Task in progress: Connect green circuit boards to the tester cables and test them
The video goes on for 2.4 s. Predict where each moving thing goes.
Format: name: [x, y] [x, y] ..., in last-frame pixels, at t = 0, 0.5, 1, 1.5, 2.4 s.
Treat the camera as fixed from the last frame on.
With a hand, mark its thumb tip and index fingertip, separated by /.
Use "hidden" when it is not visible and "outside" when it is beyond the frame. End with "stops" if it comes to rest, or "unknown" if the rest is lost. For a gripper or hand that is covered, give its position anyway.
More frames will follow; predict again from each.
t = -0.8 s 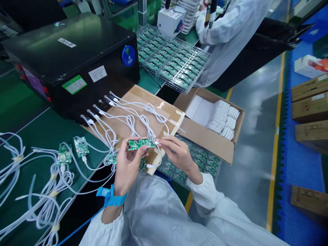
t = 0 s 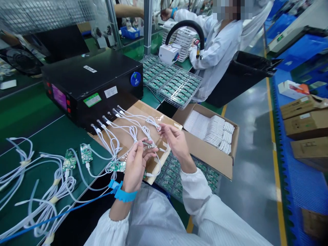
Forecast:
left hand: [141, 141]/[147, 140] [149, 139]/[151, 140] [150, 139]/[151, 140] [153, 141]/[152, 142] [151, 141]/[151, 142]
right hand: [168, 125]/[162, 125] [149, 136]/[150, 134] [149, 136]/[151, 135] [149, 140]/[149, 139] [154, 142]/[149, 138]

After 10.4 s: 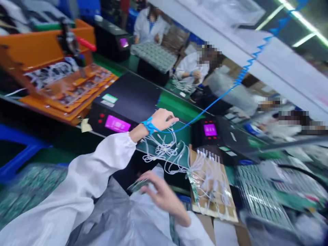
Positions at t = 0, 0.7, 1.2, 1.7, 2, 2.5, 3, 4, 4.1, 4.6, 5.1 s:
bunch of green circuit boards: [138, 184] [186, 100] [175, 95] [179, 99] [179, 98] [180, 98] [181, 98] [185, 94] [186, 95] [188, 102] [187, 103]
white tester cable: hidden [175, 121] [173, 122] [179, 119] [179, 119] [180, 119] [180, 119] [179, 119] [181, 120] [190, 119] [191, 119]
left hand: [180, 120]/[175, 123] [191, 102]/[188, 102] [180, 97]/[178, 94] [184, 102]/[181, 99] [185, 101]/[182, 98] [185, 101]/[182, 98] [187, 102]/[183, 99] [187, 100]/[186, 98] [189, 102]/[188, 100] [187, 110]/[189, 109] [186, 110]/[187, 108]
right hand: [141, 187]/[137, 180] [193, 101]/[186, 105] [173, 110]/[173, 109] [184, 109]/[180, 110] [183, 108]/[179, 110] [184, 108]/[178, 110] [185, 107]/[179, 110] [185, 109]/[182, 111] [186, 111]/[183, 111] [189, 111]/[187, 110] [188, 110]/[187, 108]

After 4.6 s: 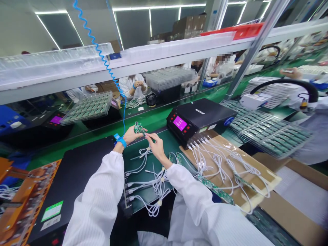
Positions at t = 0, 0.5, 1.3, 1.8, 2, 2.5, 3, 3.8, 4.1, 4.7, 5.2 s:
bunch of green circuit boards: [139, 128] [140, 129] [142, 129] [143, 131] [143, 130] [144, 132] [144, 132] [138, 132] [138, 132] [129, 130] [124, 128]
green circuit board: hidden hidden hidden hidden hidden hidden hidden [145, 137] [145, 137] [139, 135] [134, 141]
left hand: [144, 135]/[146, 131] [144, 135]/[144, 131] [145, 136]/[145, 131] [151, 138]/[147, 132] [151, 136]/[147, 134] [152, 137]/[146, 136] [152, 137]/[146, 137] [145, 134]/[140, 137] [144, 136]/[139, 137] [136, 133]/[132, 133] [130, 128]/[129, 129]

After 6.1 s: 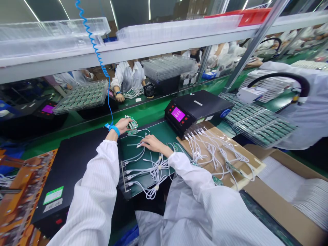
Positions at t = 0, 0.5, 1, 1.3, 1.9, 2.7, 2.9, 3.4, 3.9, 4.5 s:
bunch of green circuit boards: [132, 123] [135, 121] [136, 121] [135, 121] [137, 126] [137, 133] [134, 138] [130, 147] [134, 150] [137, 152]
white tester cable: [155, 165] [156, 165] [156, 164] [158, 164] [166, 162] [163, 162] [162, 165] [160, 164] [159, 167] [159, 167]
left hand: [134, 120]/[134, 120] [139, 119]/[140, 119] [140, 120]/[140, 120] [141, 121]/[139, 121] [142, 122]/[138, 126] [141, 131]/[138, 132] [136, 134]/[135, 136] [137, 140]/[133, 137] [140, 142]/[136, 141] [142, 144]/[141, 143]
right hand: [141, 145]/[140, 143] [143, 132]/[140, 135] [142, 131]/[142, 138] [143, 128]/[142, 136] [146, 131]/[145, 140] [147, 136]/[145, 137] [147, 141]/[143, 138] [154, 139]/[150, 135] [149, 146]/[146, 145] [147, 145]/[145, 146]

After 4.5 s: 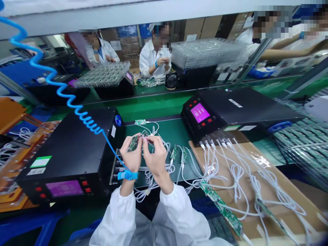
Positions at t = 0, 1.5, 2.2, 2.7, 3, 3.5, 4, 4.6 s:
bunch of green circuit boards: [133, 143] [132, 144] [128, 143] [133, 159] [138, 161] [136, 154] [133, 149] [131, 145]
green circuit board: [145, 133] [145, 133] [142, 129] [138, 131] stops
white tester cable: [149, 172] [155, 167] [155, 169] [155, 166] [159, 162] stops
white tester cable: hidden [147, 190] [147, 190] [147, 190] [150, 186] [151, 185] [152, 185] [152, 182]
left hand: [141, 137]/[141, 135] [138, 136]/[139, 134] [135, 138]/[129, 133] [133, 150]/[136, 146] [136, 154]/[137, 150] [138, 150]/[138, 143] [135, 145]/[135, 143] [135, 139]/[135, 140]
right hand: [146, 140]/[143, 140] [150, 135]/[147, 132] [148, 132]/[147, 133] [153, 134]/[152, 133] [169, 144]/[168, 142] [171, 144]/[168, 144] [165, 145]/[164, 143] [154, 144]/[154, 146]

